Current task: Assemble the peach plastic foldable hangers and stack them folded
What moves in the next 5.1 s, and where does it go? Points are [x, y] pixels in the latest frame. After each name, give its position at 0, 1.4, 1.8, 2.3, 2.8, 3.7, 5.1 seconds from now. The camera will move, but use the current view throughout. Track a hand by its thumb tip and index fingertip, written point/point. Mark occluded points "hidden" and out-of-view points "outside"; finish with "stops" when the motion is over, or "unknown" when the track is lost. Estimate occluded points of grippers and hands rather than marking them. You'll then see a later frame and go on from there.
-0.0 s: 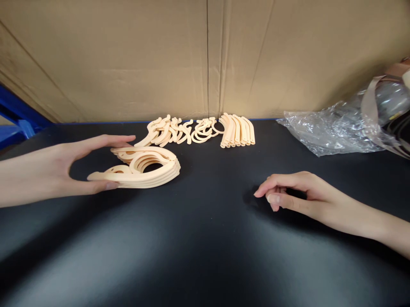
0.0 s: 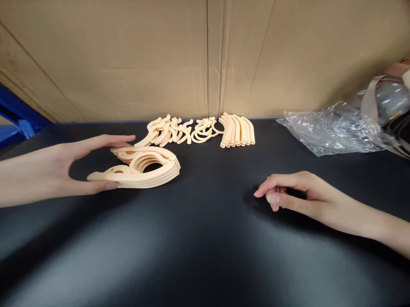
peach wavy hanger end piece: hidden hidden hidden hidden [159, 116] [220, 186] [219, 192]
peach wavy hanger end piece: hidden hidden hidden hidden [162, 122] [222, 191] [221, 198]
left hand: [119, 179]/[130, 139] [161, 143]/[135, 150] [154, 137]/[143, 142] [166, 134]/[156, 140] [165, 123]/[157, 129] [201, 196]/[201, 203] [199, 129]/[198, 134]

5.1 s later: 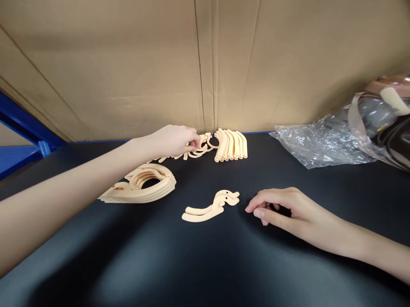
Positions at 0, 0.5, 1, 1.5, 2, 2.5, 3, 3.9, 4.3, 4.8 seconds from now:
peach plastic hanger hook: hidden hidden [197, 148] [237, 209] [241, 243] [231, 249] [221, 245] [214, 252] stops
peach curved slotted hanger arm: hidden hidden hidden hidden hidden hidden [238, 144] [247, 144] [255, 143] [228, 162]
peach curved slotted hanger arm: [245, 143] [245, 143] [245, 143] [245, 143] [245, 143] [245, 143] [245, 143] [250, 143] [257, 141] [228, 157]
left hand: [195, 146]/[195, 150] [198, 144]/[192, 150] [199, 142]/[195, 149] [217, 214]/[234, 216] [238, 267]/[241, 270] [209, 261]/[223, 276] [208, 269]/[212, 271] [206, 254]/[211, 258] [201, 233]/[209, 236] [202, 225]/[208, 229]
right hand: [253, 211]/[246, 217] [254, 213]/[246, 217] [254, 213]/[247, 217] [255, 212]/[257, 223] [268, 291]/[271, 273] [260, 201]/[258, 203] [244, 144]/[241, 146] [245, 144]/[247, 145] [254, 144]/[259, 137] [243, 167]/[241, 153]

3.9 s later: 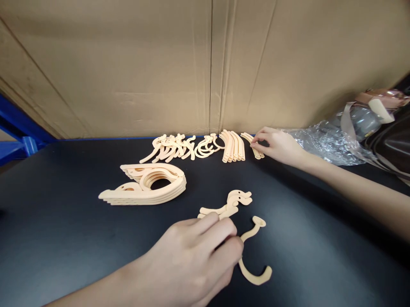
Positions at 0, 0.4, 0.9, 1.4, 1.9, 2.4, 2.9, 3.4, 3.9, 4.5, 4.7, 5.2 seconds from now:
peach plastic hanger hook: [241, 247] [241, 247] [241, 247] [241, 247] [240, 255] [257, 260] [306, 130] [266, 157] [256, 168] [263, 180] [263, 182] [262, 189]
peach curved slotted hanger arm: [252, 145] [259, 144] [241, 161] [233, 181] [236, 182] [240, 181] [259, 164] [258, 229] [210, 252] [205, 232] [205, 233] [211, 230]
peach curved slotted hanger arm: [256, 144] [261, 143] [241, 156] [231, 177] stops
left hand: [231, 253]/[234, 257] [224, 232]/[230, 234] [223, 224]/[228, 228] [226, 231]/[228, 237] [218, 195]/[213, 198] [219, 186]/[211, 191] [233, 173]/[228, 182] [224, 196]/[228, 196] [233, 199]/[228, 229] [231, 242]/[237, 252] [227, 240]/[227, 260] [236, 241]/[246, 235]
right hand: [251, 145]/[252, 145] [258, 145]/[262, 139] [255, 166]/[253, 153] [244, 183]/[236, 174] [261, 244]/[256, 239] [268, 238]/[274, 245] [289, 151]/[303, 165] [268, 180]/[276, 187] [259, 189]/[260, 197] [255, 205]/[256, 214] [256, 209]/[259, 220] [258, 213]/[259, 222]

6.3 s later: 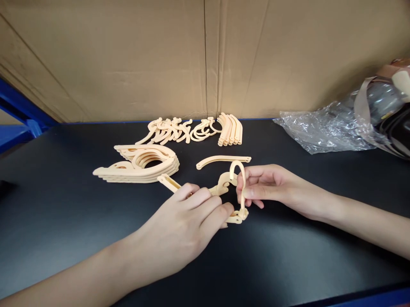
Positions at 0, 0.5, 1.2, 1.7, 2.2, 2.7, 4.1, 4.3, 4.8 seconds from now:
peach plastic hanger hook: [243, 170] [244, 167] [249, 164] [252, 165] [253, 167] [252, 167] [186, 137] [194, 143] [198, 153]
peach curved slotted hanger arm: [199, 203] [196, 202] [189, 201] [187, 202] [186, 203] [186, 204] [185, 208] [179, 224] [172, 235]
peach curved slotted hanger arm: [222, 158] [222, 158] [222, 158] [222, 158] [222, 158] [222, 158] [222, 158] [223, 158] [238, 140]
left hand: [223, 217]/[227, 213] [216, 213]/[226, 207] [216, 210]/[227, 200] [218, 211]/[224, 199] [210, 212]/[224, 198] [210, 212]/[222, 196] [200, 169]/[204, 181] [204, 171]/[212, 186] [202, 173]/[215, 178]
right hand: [240, 195]/[241, 197] [239, 192]/[239, 191] [241, 192]/[244, 191] [241, 194]/[245, 193] [237, 198]/[249, 191] [238, 199]/[249, 192] [240, 163]/[234, 152] [239, 161]/[235, 156] [254, 150]/[254, 148]

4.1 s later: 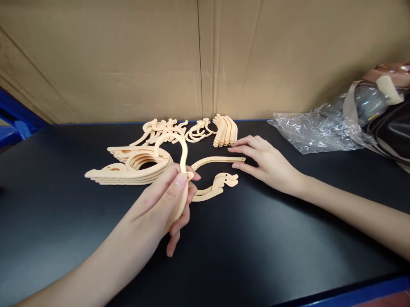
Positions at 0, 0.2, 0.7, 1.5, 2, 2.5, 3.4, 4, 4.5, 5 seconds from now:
peach plastic hanger hook: [180, 139] [189, 145] [193, 154] [186, 158] [193, 155] [203, 161] [204, 161] [202, 159] [208, 164] [206, 160]
peach curved slotted hanger arm: [179, 209] [173, 225] [167, 237] [157, 248] [162, 249] [164, 253] [163, 250] [162, 249] [166, 251] [174, 239]
peach curved slotted hanger arm: [218, 159] [219, 159] [232, 141] [236, 199] [235, 203] [233, 196] [235, 198] [235, 197] [236, 200] [236, 206]
left hand: [195, 171]/[199, 182] [198, 172]/[206, 187] [197, 174]/[210, 179] [205, 183]/[208, 201] [202, 181]/[219, 193] [207, 189]/[222, 192] [211, 189]/[227, 193] [211, 189]/[225, 191] [217, 198]/[230, 200] [217, 197]/[222, 202]
right hand: [235, 164]/[230, 153] [234, 162]/[231, 157] [248, 151]/[248, 149] [273, 195]/[251, 200] [238, 210]/[236, 196] [236, 195]/[229, 191] [236, 197]/[229, 192] [235, 194]/[227, 189] [237, 195]/[228, 191] [237, 201]/[227, 197]

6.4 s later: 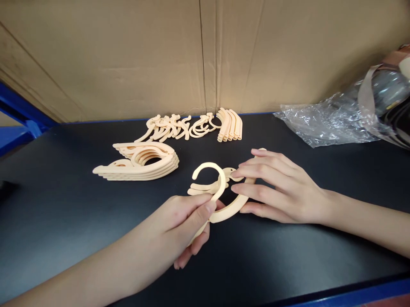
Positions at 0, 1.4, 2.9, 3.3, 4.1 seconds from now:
peach plastic hanger hook: [219, 170] [242, 163] [239, 155] [230, 162] [227, 171]
peach curved slotted hanger arm: [186, 240] [214, 218] [236, 163] [232, 170] [231, 179]
peach curved slotted hanger arm: [244, 194] [243, 162] [239, 148] [232, 159] [229, 164]
peach wavy hanger end piece: [214, 184] [214, 184] [221, 210] [227, 220] [189, 208]
peach wavy hanger end piece: [214, 190] [214, 190] [226, 226] [232, 232] [226, 230]
left hand: [224, 201]/[221, 228] [221, 223]/[218, 223] [225, 235]/[237, 225] [222, 236]/[249, 229] [217, 205]/[213, 174]
right hand: [241, 206]/[234, 191] [246, 181]/[245, 186] [246, 172]/[247, 172] [244, 176]/[240, 175] [240, 191]/[227, 174]

